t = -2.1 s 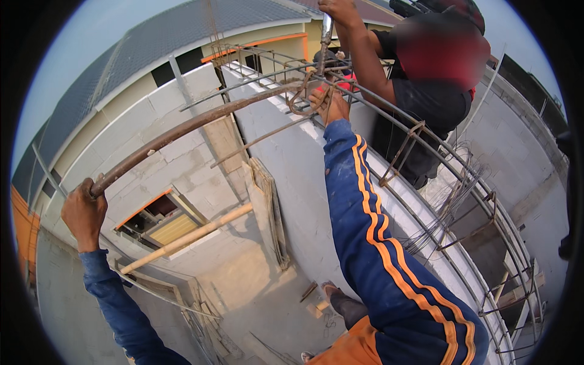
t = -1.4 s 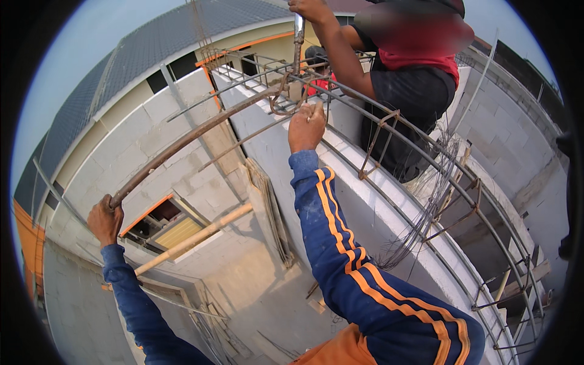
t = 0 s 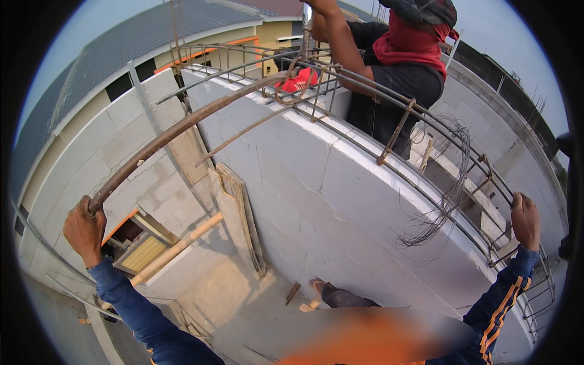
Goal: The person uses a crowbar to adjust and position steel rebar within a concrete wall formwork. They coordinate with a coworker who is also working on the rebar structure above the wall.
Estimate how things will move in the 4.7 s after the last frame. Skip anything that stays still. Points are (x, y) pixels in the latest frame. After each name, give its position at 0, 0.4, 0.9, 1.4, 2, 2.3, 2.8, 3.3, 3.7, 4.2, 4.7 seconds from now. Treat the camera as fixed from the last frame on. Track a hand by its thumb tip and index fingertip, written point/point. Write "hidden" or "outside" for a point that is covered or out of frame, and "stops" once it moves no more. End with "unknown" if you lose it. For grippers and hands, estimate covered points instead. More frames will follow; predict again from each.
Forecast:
rusty steel crowbar (rebar bender): (178, 128) (189, 129) (201, 137) (215, 143) (229, 155) (238, 148) (246, 150) (230, 144) (166, 149) (91, 219) outside
left hand: (92, 206)/(87, 202) (96, 209)/(92, 209) (114, 219)/(110, 216) (137, 221)/(137, 225) (169, 224)/(172, 235) (183, 222)/(187, 233) (201, 215)/(202, 225) (176, 225)/(177, 236) (77, 221)/(75, 237) unknown
right hand: (517, 191)/(516, 201) (530, 204)/(528, 205) (542, 205)/(538, 209) (547, 210)/(543, 212) (550, 208)/(548, 208) (549, 207)/(549, 207) (557, 197)/(549, 204) (528, 202)/(526, 202) (514, 199)/(512, 202) (514, 217)/(519, 202) (394, 355)/(378, 316)

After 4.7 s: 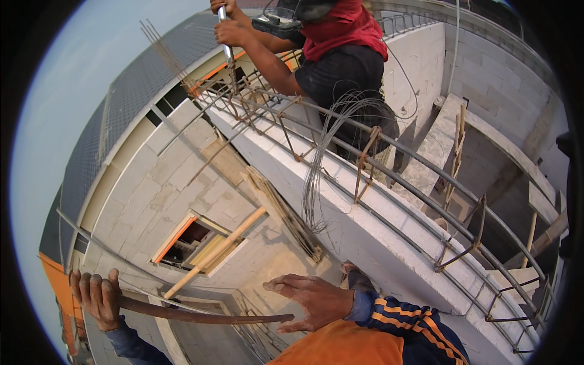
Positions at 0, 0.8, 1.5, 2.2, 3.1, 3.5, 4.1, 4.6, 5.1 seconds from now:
rusty steel crowbar (rebar bender): (192, 317) (247, 277) (250, 278) (248, 271) (259, 268) (264, 266) (246, 268) (248, 266) (193, 317)
left hand: (107, 269)/(103, 282) (218, 160)/(216, 153) (252, 116)/(253, 133) (227, 109)/(247, 111) (234, 103)/(231, 108) (247, 100)/(234, 89) (172, 204)/(216, 182) (273, 279)/(284, 272) (201, 320)/(209, 306)
right hand: (281, 325)/(269, 286) (287, 286)/(296, 279) (294, 282)/(300, 279) (298, 278)/(304, 276) (298, 270)/(302, 272) (301, 274)/(310, 274) (300, 279)/(306, 277) (300, 291)/(296, 279) (391, 197)/(411, 166)

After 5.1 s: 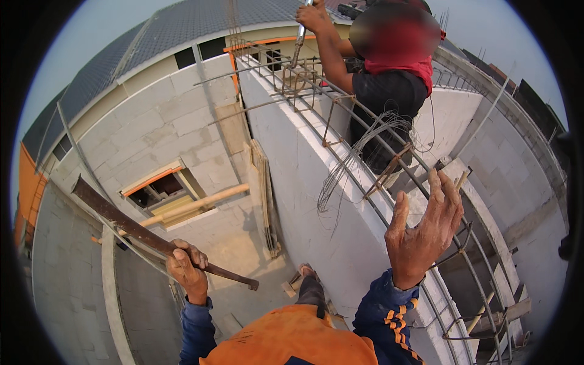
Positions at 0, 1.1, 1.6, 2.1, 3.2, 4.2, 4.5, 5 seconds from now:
rusty steel crowbar (rebar bender): (167, 248) (160, 245) (155, 254) (152, 251) (116, 179) hidden hidden (153, 250)
left hand: (176, 253)/(186, 244) (157, 245)/(170, 239) (151, 251)/(165, 246) (150, 248)/(163, 244) (173, 220)/(186, 221) (182, 216)/(195, 217) (176, 221)/(189, 221) (151, 251)/(166, 246)
right hand: (408, 193)/(431, 175) (400, 183)/(421, 172) (400, 183)/(421, 172) (398, 203)/(416, 183) (461, 248)/(460, 249) (444, 244)/(457, 247) (445, 245)/(458, 246) (450, 246)/(462, 244)

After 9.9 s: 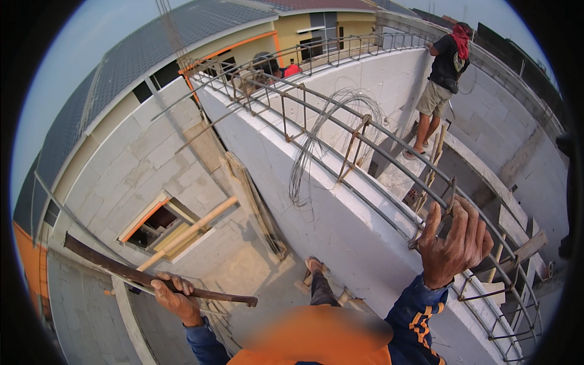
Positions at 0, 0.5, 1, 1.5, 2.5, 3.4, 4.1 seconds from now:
rusty steel crowbar (rebar bender): (157, 284) (155, 285) (156, 282) (158, 278) (154, 268) (166, 273) (181, 255)
left hand: (152, 285)/(167, 277) (149, 286)/(164, 279) (152, 286)/(167, 278) (153, 281)/(168, 276) (153, 270)/(168, 267) (168, 277)/(183, 273) (190, 261)/(203, 258)
right hand: (438, 203)/(452, 204) (420, 247)/(447, 238) (419, 220)/(433, 217) (397, 225)/(438, 216) (339, 179)/(344, 180) (341, 179)/(343, 177) (339, 186)/(343, 177)

